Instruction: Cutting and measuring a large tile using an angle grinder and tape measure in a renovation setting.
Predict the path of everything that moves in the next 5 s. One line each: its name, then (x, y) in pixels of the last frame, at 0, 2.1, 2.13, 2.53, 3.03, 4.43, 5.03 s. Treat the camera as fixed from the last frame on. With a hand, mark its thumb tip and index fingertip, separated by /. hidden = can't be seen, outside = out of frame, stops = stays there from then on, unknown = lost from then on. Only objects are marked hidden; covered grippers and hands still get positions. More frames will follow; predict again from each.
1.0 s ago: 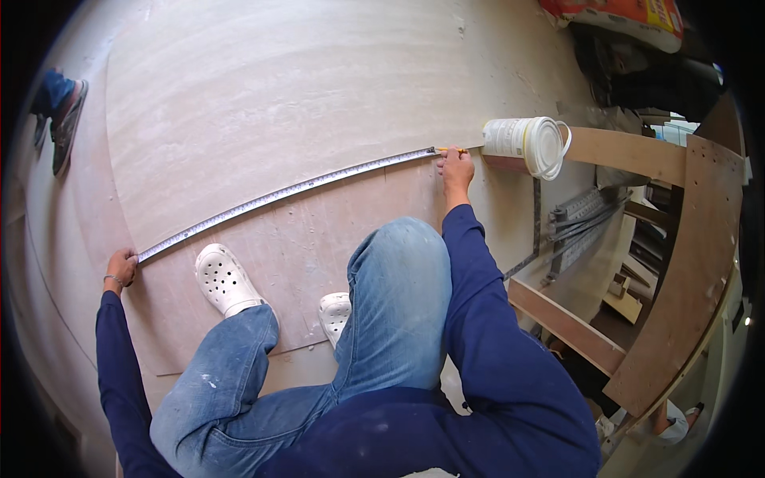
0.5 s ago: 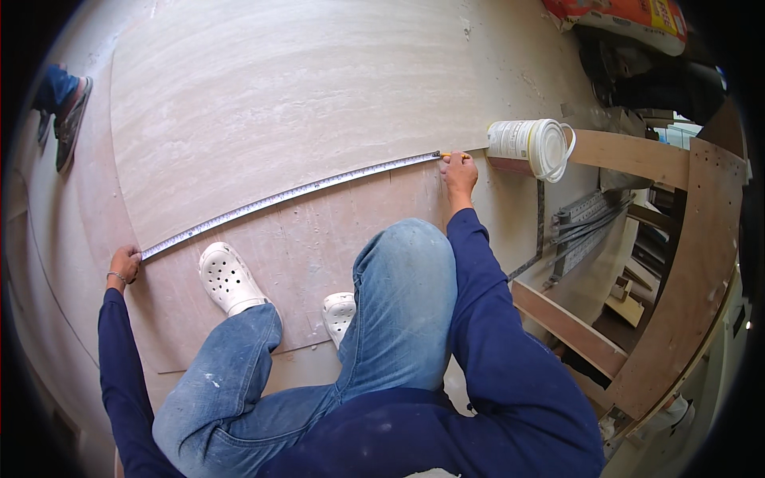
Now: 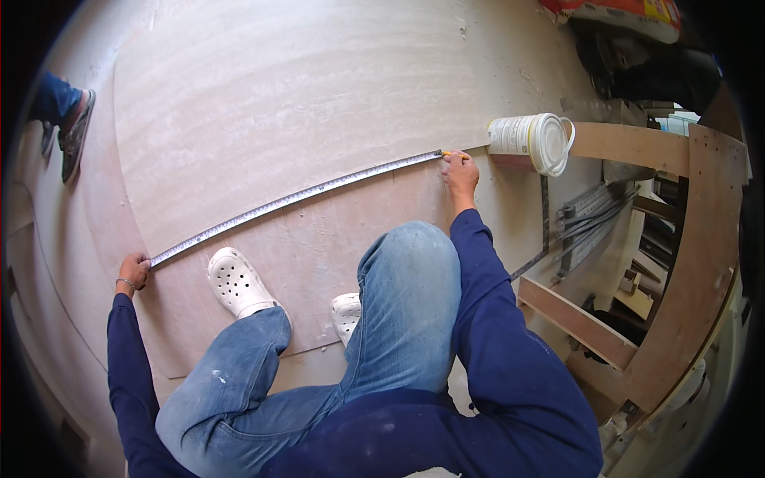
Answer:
tape measure: (290, 200) (237, 31) (239, 31) (231, 37) (260, 48) (255, 51) (245, 27)
yellow pencil: (454, 155) (459, 81) (460, 77) (413, 44) outside outside (416, 100)
left hand: (152, 259)/(153, 262) (126, 80)/(127, 82) (127, 79)/(129, 81) (122, 84)/(123, 87) (118, 92)/(118, 95) (112, 99)/(112, 102) (116, 93)/(117, 99)
right hand: (459, 155)/(456, 154) (461, 77)/(459, 85) (459, 73)/(457, 81) (411, 39)/(411, 46) outside outside (422, 95)/(418, 101)

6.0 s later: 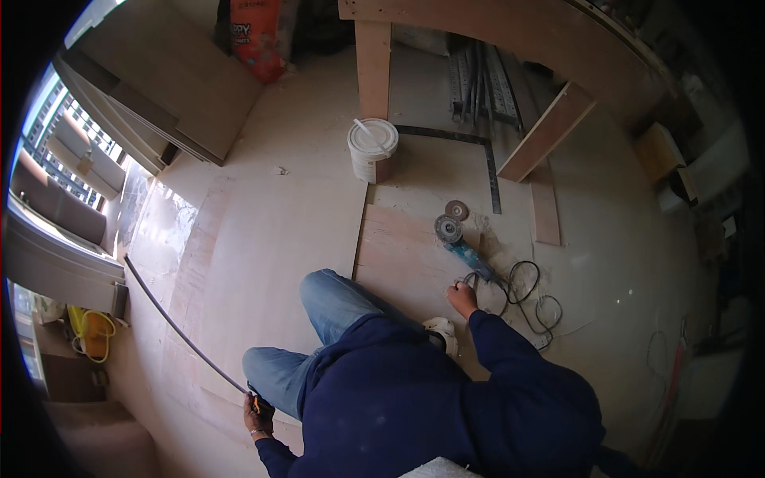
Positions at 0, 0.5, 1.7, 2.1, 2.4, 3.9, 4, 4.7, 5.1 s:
tape measure: (197, 351) (260, 412) (225, 397) (229, 410) (234, 436) (246, 358) (245, 361) hidden hidden
yellow pencil: (421, 239) (463, 241) hidden hidden hidden hidden hidden hidden hidden
black metal framing square: (486, 142) (486, 142) (486, 142) (486, 142) (478, 148) (527, 149) (513, 150) (580, 145) (423, 155)
left hand: (242, 394)/(252, 393) (255, 413)/(265, 406) (224, 396)/(227, 400) (214, 397)/(221, 405) (218, 415)/(224, 422) (246, 341)/(246, 351) (245, 344)/(246, 353) (250, 342)/(251, 347) (245, 348)/(248, 357)
right hand: (450, 285)/(451, 290) (467, 230)/(467, 236) (289, 328)/(286, 331) (462, 187)/(469, 189) (482, 217)/(493, 221) (527, 150)/(531, 162) (509, 137)/(509, 148) (643, 197)/(641, 231) (469, 193)/(465, 223)

